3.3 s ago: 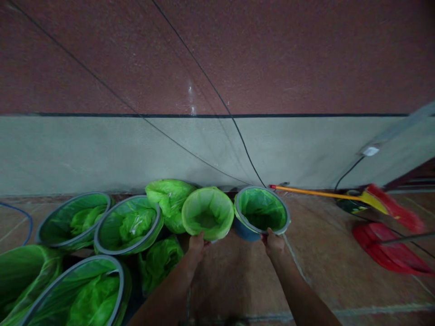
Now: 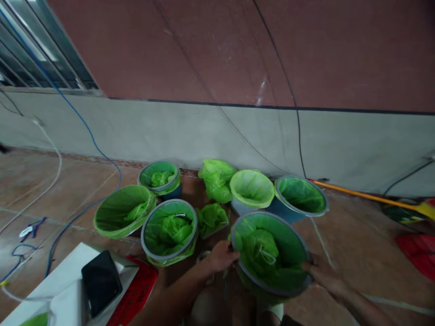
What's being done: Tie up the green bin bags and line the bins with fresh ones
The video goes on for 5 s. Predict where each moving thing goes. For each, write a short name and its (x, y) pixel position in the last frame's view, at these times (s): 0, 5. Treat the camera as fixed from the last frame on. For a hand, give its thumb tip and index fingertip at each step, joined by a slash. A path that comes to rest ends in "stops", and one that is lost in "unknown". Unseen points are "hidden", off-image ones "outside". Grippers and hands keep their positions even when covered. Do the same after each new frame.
dark blue bin: (269, 261) (253, 261)
grey bin rim ring: (271, 254) (264, 188)
filled green drawstring bag: (265, 254) (253, 234)
left hand: (240, 253)/(240, 257) (229, 200)/(232, 200)
right hand: (295, 266)/(295, 270) (285, 222)/(284, 226)

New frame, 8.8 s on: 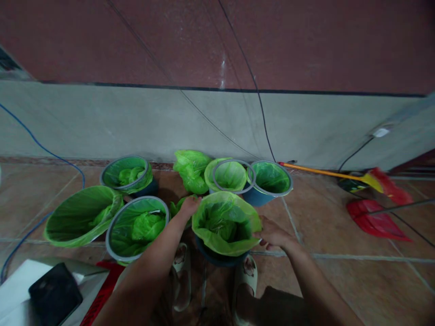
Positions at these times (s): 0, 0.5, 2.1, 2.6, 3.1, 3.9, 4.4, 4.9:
filled green drawstring bag: (226, 223) (223, 222) (218, 234) stops
right hand: (254, 236)/(252, 222) (253, 216)/(250, 204) (233, 208)/(227, 201) (235, 205)/(235, 209) (235, 220)/(232, 218) (238, 210)/(237, 216) (237, 211)/(238, 219) (230, 205)/(230, 209)

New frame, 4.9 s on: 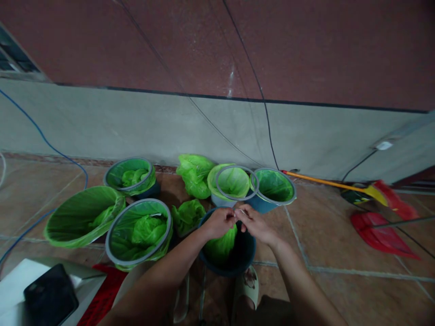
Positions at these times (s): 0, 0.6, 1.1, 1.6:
left hand: (237, 219)/(238, 223) (231, 219)/(231, 217) (231, 218)/(238, 216) (233, 218)/(236, 218)
right hand: (235, 212)/(235, 216) (236, 223)/(236, 226) (237, 221)/(232, 224) (236, 218)/(235, 223)

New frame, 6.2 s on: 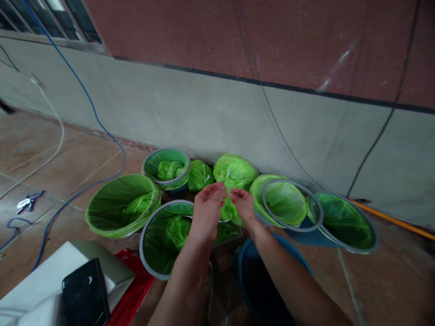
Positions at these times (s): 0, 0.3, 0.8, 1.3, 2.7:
empty green bin bag: (230, 205) (238, 183) (383, 300) (381, 284) (279, 235)
left hand: (228, 187)/(225, 185) (234, 200)/(223, 180) (316, 261)/(317, 261) (362, 300)/(340, 273) unknown

